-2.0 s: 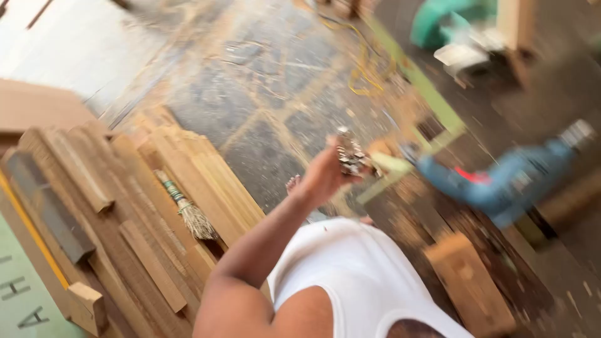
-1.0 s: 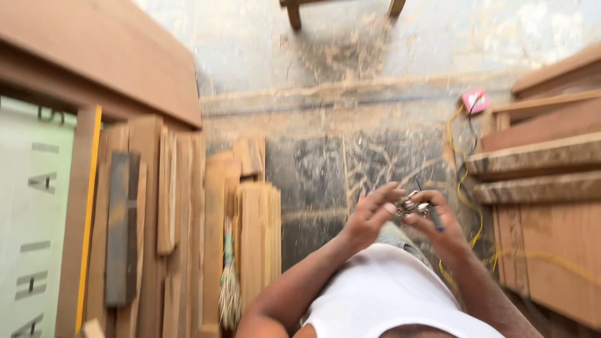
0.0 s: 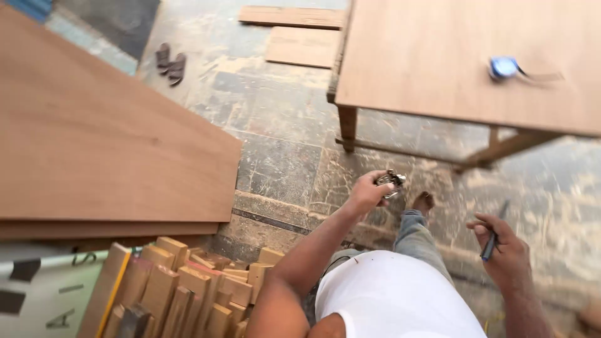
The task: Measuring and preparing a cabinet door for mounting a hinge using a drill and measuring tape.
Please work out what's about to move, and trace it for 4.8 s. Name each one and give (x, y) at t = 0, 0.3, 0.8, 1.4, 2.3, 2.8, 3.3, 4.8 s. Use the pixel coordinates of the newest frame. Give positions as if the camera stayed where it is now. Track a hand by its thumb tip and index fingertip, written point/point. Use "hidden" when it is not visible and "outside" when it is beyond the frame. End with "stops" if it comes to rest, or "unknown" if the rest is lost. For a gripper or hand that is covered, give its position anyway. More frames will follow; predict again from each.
metal cabinet hinge: (391, 183) (427, 102) (454, 73) (442, 76) (448, 38) (474, 39) (419, 101) (574, 153)
black pen with blue ends: (495, 231) (531, 96) (514, 46) (463, 69) (484, 15) (513, 21) (520, 54) outside
blue and white tape measure: (503, 68) (503, 68) (503, 68) (503, 68) (503, 68) (503, 68) (503, 65) outside
left hand: (391, 183)/(384, 171) (427, 101)/(420, 102) (450, 72)/(447, 70) (436, 79)/(436, 70) (432, 50)/(429, 36) (456, 64)/(460, 38) (423, 112)/(409, 108) (582, 151)/(574, 157)
right hand: (477, 228)/(479, 217) (502, 113)/(519, 92) (483, 69)/(501, 46) (453, 80)/(446, 74) (448, 44)/(469, 25) (497, 32)/(495, 18) (500, 68)/(514, 49) outside

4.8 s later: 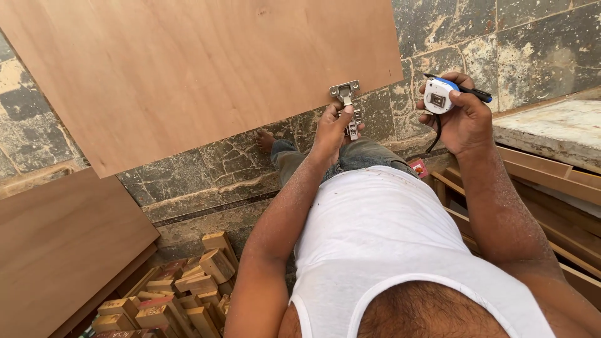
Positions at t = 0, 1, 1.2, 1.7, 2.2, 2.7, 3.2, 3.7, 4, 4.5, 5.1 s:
metal cabinet hinge: (347, 105) (333, 110) (342, 112) (343, 96) (341, 99) (343, 101) (346, 100) (350, 98) stops
black pen with blue ends: (458, 88) (480, 105) (505, 75) (506, 65) (501, 48) (491, 34) (495, 33) (500, 31) stops
blue and white tape measure: (439, 96) (483, 108) (501, 82) (503, 72) (505, 55) (497, 43) (500, 42) (505, 40) stops
left hand: (350, 106)/(352, 104) (337, 113)/(343, 114) (349, 108)/(352, 107) (349, 94)/(349, 92) (343, 102)/(348, 101) (343, 105)/(346, 102) (347, 104)/(350, 102) (350, 102)/(353, 100) stops
right hand: (452, 95)/(447, 76) (466, 114)/(466, 103) (482, 80)/(489, 78) (483, 76)/(490, 72) (491, 62)/(493, 57) (487, 54)/(481, 43) (491, 53)/(487, 41) (494, 50)/(493, 39) stops

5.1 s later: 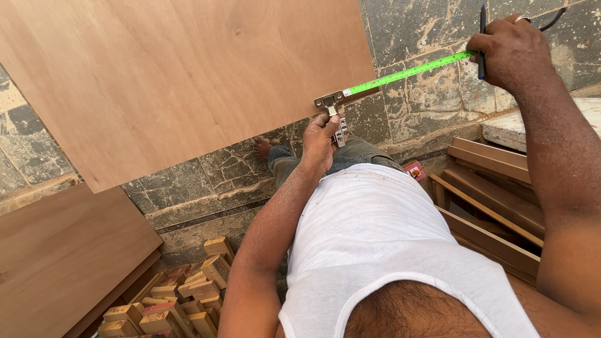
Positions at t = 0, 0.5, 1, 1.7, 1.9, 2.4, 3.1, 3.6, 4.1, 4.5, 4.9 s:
metal cabinet hinge: (333, 114) (333, 113) (333, 112) (334, 112) (333, 113) (333, 112) (255, 65) (209, 59) stops
black pen with blue ends: (482, 42) (464, 42) (462, 40) (464, 40) (464, 41) (463, 41) (457, 53) (361, 116) (381, 115) (405, 81) (396, 78)
blue and white tape measure: (486, 52) (469, 50) (467, 48) (468, 49) (468, 49) (467, 50) (453, 61) (342, 133) (307, 147) (289, 115) (284, 115)
left hand: (336, 117)/(340, 115) (336, 116)/(339, 114) (336, 116)/(339, 114) (336, 116)/(340, 115) (337, 116)/(341, 115) (336, 116)/(340, 114) (258, 70)/(252, 68) (345, 134)/(344, 112) (318, 140)/(313, 141) (295, 113)/(289, 112) (293, 113)/(284, 114)
right hand: (475, 61)/(476, 51) (460, 58)/(459, 50) (457, 54)/(458, 49) (459, 52)/(459, 48) (460, 53)/(459, 48) (458, 52)/(459, 48) (438, 66)/(444, 58) (338, 125)/(342, 119) (352, 118)/(357, 117) (384, 81)/(391, 74) (376, 80)/(383, 71)

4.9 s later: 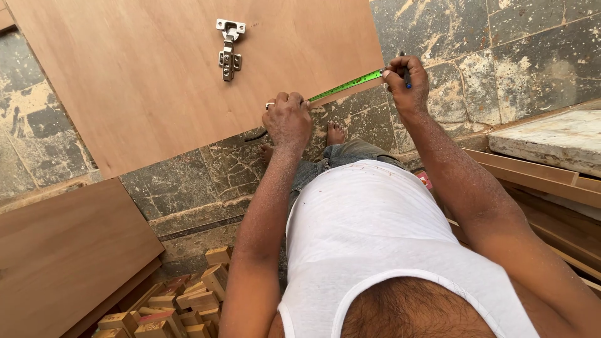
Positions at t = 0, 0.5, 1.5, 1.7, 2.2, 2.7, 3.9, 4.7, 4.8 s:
black pen with blue ends: (406, 71) (375, 95) (380, 92) (381, 91) (383, 92) (360, 113) (152, 141) (135, 152) (133, 153)
blue and white tape measure: (297, 106) (278, 115) (277, 115) (278, 114) (278, 115) (263, 128) (210, 148) (201, 161) (202, 161)
left hand: (306, 103)/(297, 104) (285, 112)/(279, 113) (284, 111)/(278, 111) (284, 111)/(279, 111) (286, 111)/(279, 111) (266, 115)/(267, 118) (204, 146)/(212, 149) stops
right hand: (386, 74)/(393, 64) (358, 95)/(356, 93) (359, 98)/(356, 94) (361, 94)/(356, 89) (364, 98)/(360, 94) (342, 119)/(336, 114) (150, 154)/(151, 149) (133, 166)/(138, 161) (130, 167)/(136, 161)

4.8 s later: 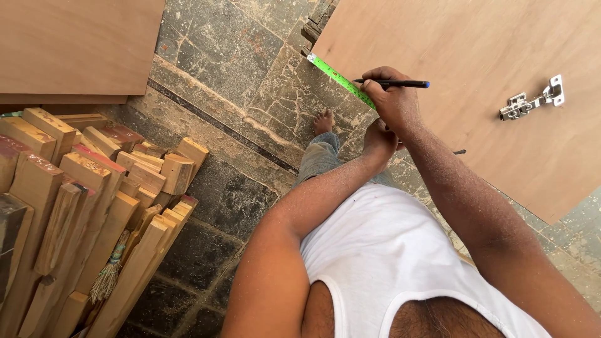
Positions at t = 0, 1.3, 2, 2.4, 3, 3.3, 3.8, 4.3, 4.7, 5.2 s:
metal cabinet hinge: (532, 100) (532, 100) (524, 102) (512, 110) (455, 109) (420, 107) (376, 76) (378, 61) (382, 59) (353, 79)
black pen with blue ends: (392, 83) (600, 115) outside stops
blue and white tape measure: (394, 134) hidden (492, 14) stops
left hand: (400, 124)/(401, 129) (501, 46)/outside (475, 133)/(472, 118) (494, 128)/(480, 100) (452, 122)/(431, 110) (424, 115)/(400, 105) (368, 95)/(366, 85) (376, 95)/(372, 85) (353, 93)/(348, 90) (350, 87)/(355, 81)
right hand: (365, 84)/(366, 80) (565, 135)/(572, 127) (538, 105)/(556, 81) (535, 100)/(534, 95) (471, 113)/(476, 114) (432, 114)/(437, 85) (393, 84)/(379, 62) (392, 69)/(379, 47) (395, 67)/(379, 32) (370, 89)/(347, 58)

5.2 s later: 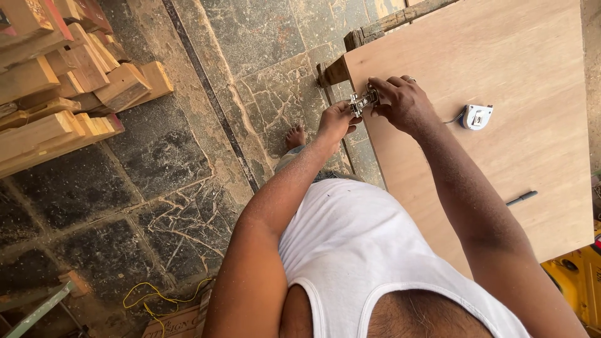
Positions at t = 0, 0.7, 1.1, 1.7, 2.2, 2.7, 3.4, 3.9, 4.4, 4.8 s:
metal cabinet hinge: (363, 100) (363, 100) (361, 98) (371, 98) (373, 99) (372, 100) (374, 100) (376, 102) (376, 99) (375, 98)
left hand: (353, 108)/(359, 107) (351, 104)/(352, 98) (360, 110)/(354, 93) (352, 113)/(346, 102) (342, 122)/(338, 114) (355, 102)/(356, 101) (350, 94)/(352, 96) (340, 63)/(344, 62) (338, 70)/(343, 71) (335, 61)/(344, 62)

